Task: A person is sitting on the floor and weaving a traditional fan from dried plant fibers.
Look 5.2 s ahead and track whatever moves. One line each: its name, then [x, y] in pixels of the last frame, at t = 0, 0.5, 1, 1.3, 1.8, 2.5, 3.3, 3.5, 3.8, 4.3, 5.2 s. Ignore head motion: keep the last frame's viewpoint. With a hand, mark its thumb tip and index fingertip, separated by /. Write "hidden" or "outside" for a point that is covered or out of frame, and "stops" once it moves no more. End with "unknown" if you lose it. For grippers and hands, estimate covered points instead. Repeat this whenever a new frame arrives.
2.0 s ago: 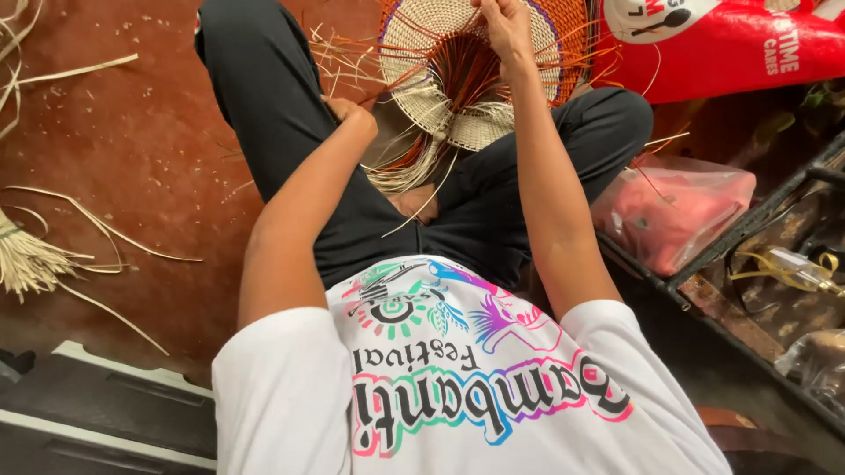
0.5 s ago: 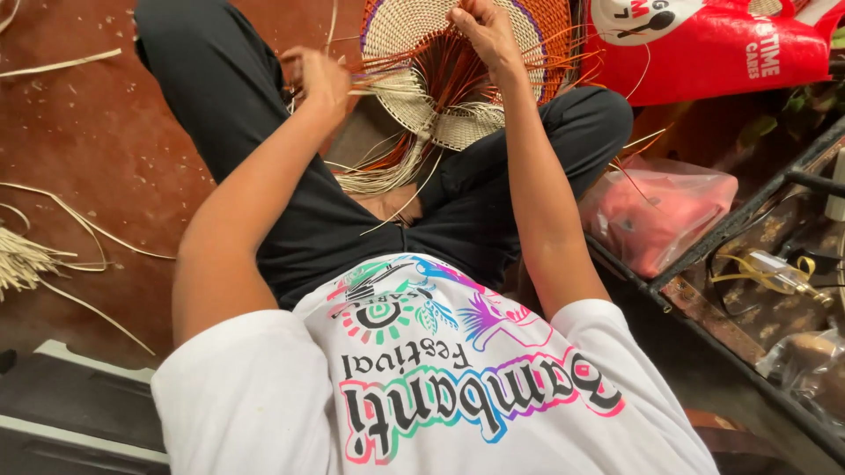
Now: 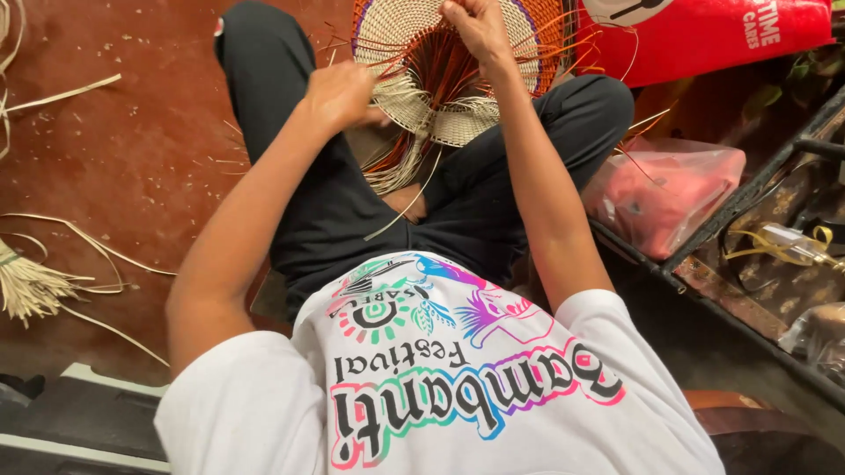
orange and cream woven fan: [452, 32] [449, 40] [443, 50] [451, 53] [457, 53] [451, 50] [452, 51] [458, 51] [455, 44] [450, 39] [447, 24]
left hand: [375, 124]/[354, 95] [447, 21]/[444, 17] [472, 209]/[479, 200] [480, 252]/[494, 242] [421, 161]/[451, 124] [430, 84]/[443, 79] [362, 107]/[364, 109] [365, 133]/[351, 110] [399, 160]/[380, 142] [444, 41]/[453, 20] [449, 77]/[467, 57]
right hand: [444, 1]/[442, 2] outside [447, 54]/[430, 76] [437, 69]/[429, 80] [442, 84]/[428, 100] [480, 124]/[474, 143] [467, 148]/[458, 164] [463, 150]/[454, 167] [461, 171]/[454, 188] [460, 225]/[461, 233] [505, 43]/[497, 42]

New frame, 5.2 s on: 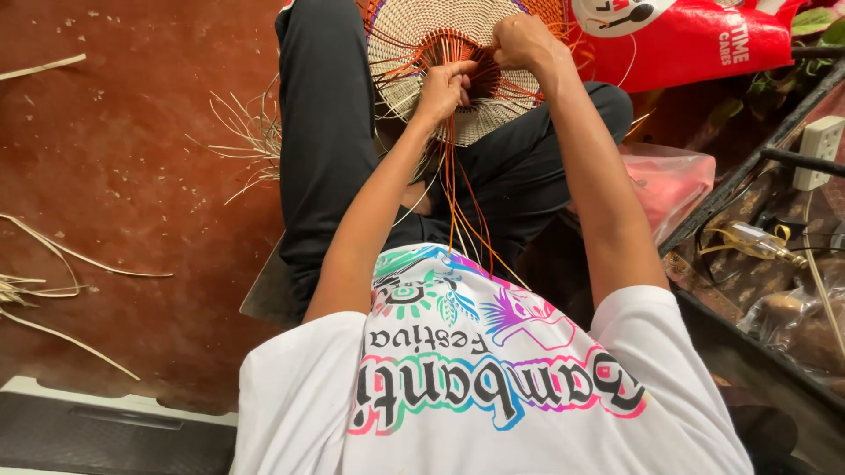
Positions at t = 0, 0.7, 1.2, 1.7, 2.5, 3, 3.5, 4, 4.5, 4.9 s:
orange and cream woven fan: [458, 33] [473, 55] [472, 50] [471, 43] [479, 48] [490, 47] [497, 50] [496, 45] [499, 42] [506, 42]
left hand: [459, 82]/[476, 64] [481, 86]/[476, 103] [476, 89]/[477, 108] [476, 81]/[483, 93] [473, 97]/[477, 115] [472, 114]/[468, 133] [455, 112]/[456, 133] [491, 90]/[485, 128] [442, 135]/[449, 149] [308, 219]/[305, 244]
right hand: [512, 52]/[504, 52] [406, 227]/[417, 223] [568, 88]/[572, 88] [564, 181]/[567, 175] [493, 113]/[486, 98] [476, 74]/[468, 72] [505, 73]/[488, 82] [488, 76]/[480, 81] [484, 75]/[486, 91] [484, 72]/[488, 90]

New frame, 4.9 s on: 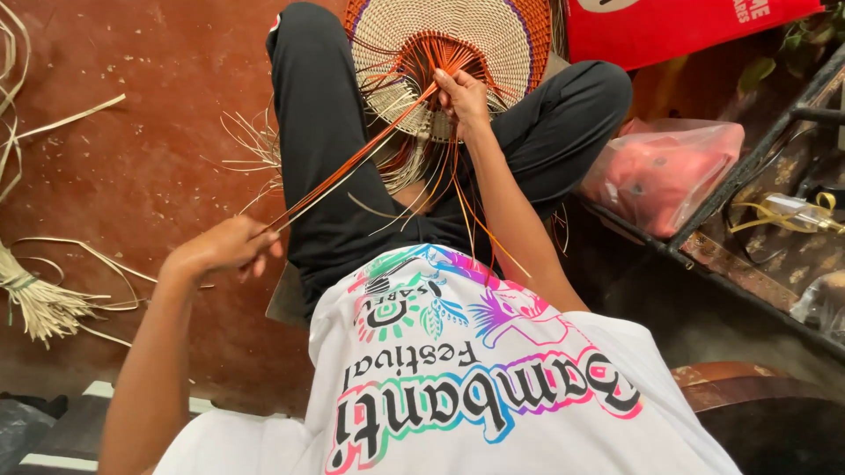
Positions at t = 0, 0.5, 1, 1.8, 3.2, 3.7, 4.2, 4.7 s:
orange and cream woven fan: [446, 37] [436, 38] [434, 40] [433, 45] [435, 42] [419, 3] [423, 24] [432, 23]
left hand: [265, 235]/[266, 260] [435, 75]/[433, 62] [434, 83]/[434, 104] [443, 80]/[440, 91] [442, 81]/[435, 101] [431, 61]/[425, 69] [447, 81]/[446, 91] [432, 84]/[435, 68]
right hand: [439, 70]/[445, 88] [439, 72]/[440, 87] [445, 85]/[439, 103] [513, 31]/[485, 37] [473, 72]/[498, 75] [434, 75]/[455, 69] [385, 154]/[399, 154] [427, 87]/[430, 75]

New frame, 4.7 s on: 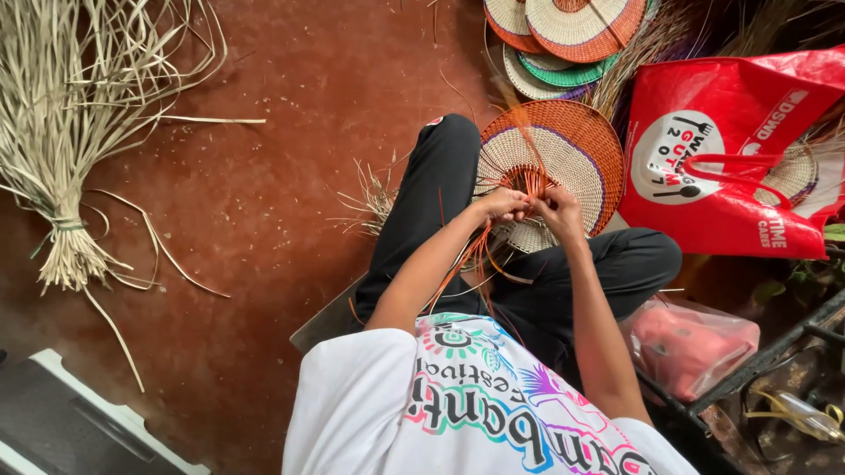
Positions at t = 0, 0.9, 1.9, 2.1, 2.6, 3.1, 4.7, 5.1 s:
orange and cream woven fan: [545, 170] [545, 175] [559, 182] [556, 186] [547, 183] [557, 182] [565, 188] [557, 191]
left hand: [526, 208]/[529, 199] [525, 205]/[528, 207] [528, 214]/[525, 224] [515, 215]/[509, 223] [546, 216]/[550, 198] [552, 187]/[534, 172] unknown
right hand: [528, 206]/[533, 200] [526, 210]/[522, 217] [526, 218]/[533, 213] [540, 209]/[526, 219] [526, 222]/[527, 227] [540, 207]/[529, 211] stops

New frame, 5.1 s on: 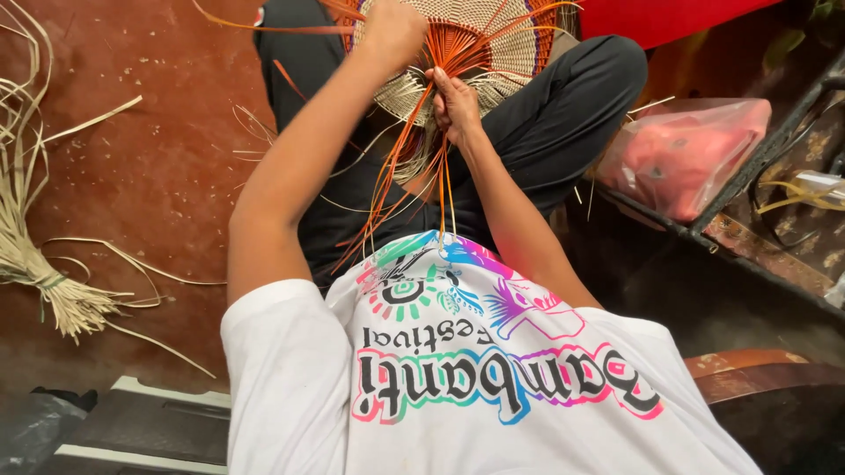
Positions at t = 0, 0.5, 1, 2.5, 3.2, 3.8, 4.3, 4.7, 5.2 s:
orange and cream woven fan: [454, 26] [446, 28] [446, 23] [445, 25] [439, 27] [438, 30] [433, 32] [431, 22] [430, 21]
left hand: [420, 54]/[402, 48] [455, 153]/[450, 155] [444, 83]/[438, 74] [438, 107]/[413, 116] [428, 83]/[430, 89] [430, 90]/[429, 99] [436, 87]/[426, 101] [423, 79]/[429, 96] [433, 78]/[418, 88]
right hand: [440, 69]/[431, 80] [430, 85]/[426, 79] [435, 92]/[432, 83] [441, 77]/[447, 90] [449, 127]/[454, 117] [432, 108]/[448, 106] [428, 77]/[421, 78] [433, 96]/[452, 110] [428, 119]/[437, 125]

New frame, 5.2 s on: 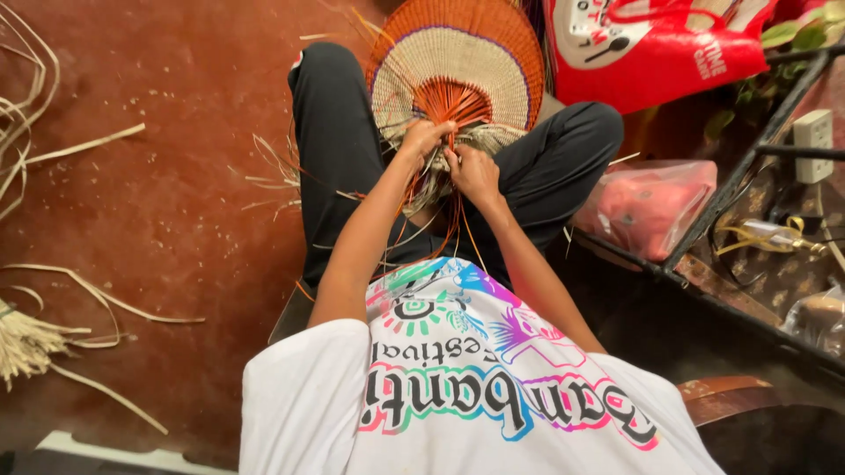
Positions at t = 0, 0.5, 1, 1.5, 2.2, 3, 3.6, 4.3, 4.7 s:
orange and cream woven fan: [454, 79] [452, 79] [470, 75] [464, 75] [469, 74] [466, 99] [461, 101] [467, 93] [467, 92]
left hand: [451, 126]/[436, 135] [455, 120]/[444, 131] [476, 115]/[460, 128] [468, 115]/[452, 126] [472, 115]/[454, 128] [466, 132]/[464, 147] [463, 129]/[467, 142] [469, 131]/[478, 142] [471, 133]/[478, 153]
right hand: [450, 152]/[457, 160] [468, 168]/[466, 155] [481, 161]/[478, 154] [477, 166]/[478, 154] [479, 167]/[480, 158] [520, 132]/[519, 126] [571, 229]/[575, 228] [500, 145]/[504, 149] [492, 140]/[496, 148]

